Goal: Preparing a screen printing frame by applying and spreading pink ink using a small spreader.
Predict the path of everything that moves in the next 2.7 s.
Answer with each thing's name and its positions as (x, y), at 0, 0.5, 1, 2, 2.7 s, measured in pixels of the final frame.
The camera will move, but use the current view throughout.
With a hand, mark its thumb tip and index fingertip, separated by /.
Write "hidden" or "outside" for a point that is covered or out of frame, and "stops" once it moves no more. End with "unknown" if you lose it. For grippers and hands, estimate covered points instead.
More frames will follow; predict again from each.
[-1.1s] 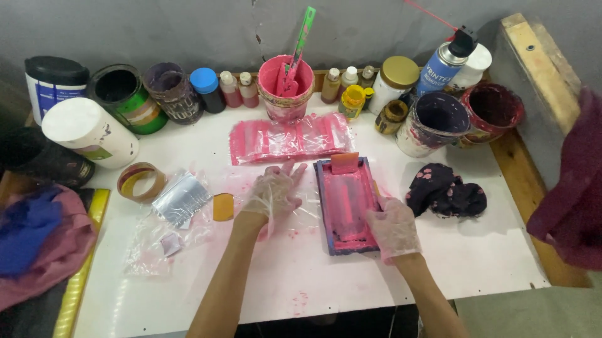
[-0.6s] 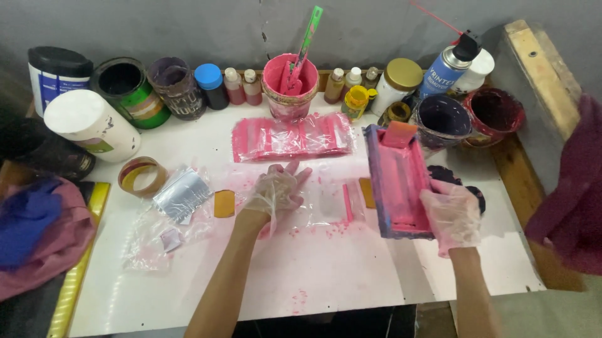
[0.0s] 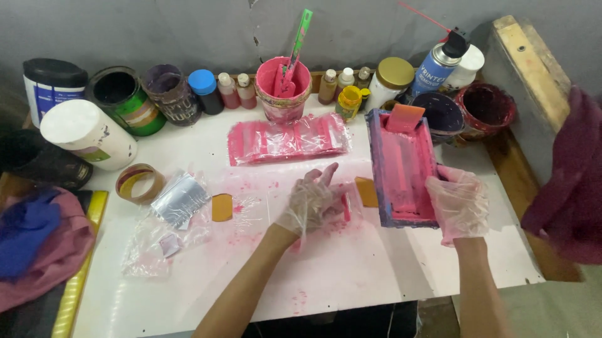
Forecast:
blue screen printing frame with pink ink: (404, 170) (400, 173) (351, 182) (322, 187) (328, 177)
small orange spreader: (404, 119) (399, 123) (347, 133) (313, 137) (330, 138)
left hand: (345, 208)/(347, 191) (357, 221)/(362, 186) (296, 161)/(296, 140) (295, 167)/(280, 145) (299, 154)/(285, 129)
right hand: (428, 179)/(433, 169) (422, 182)/(429, 171) (375, 186)/(382, 174) (333, 133)/(330, 123) (335, 139)/(340, 137)

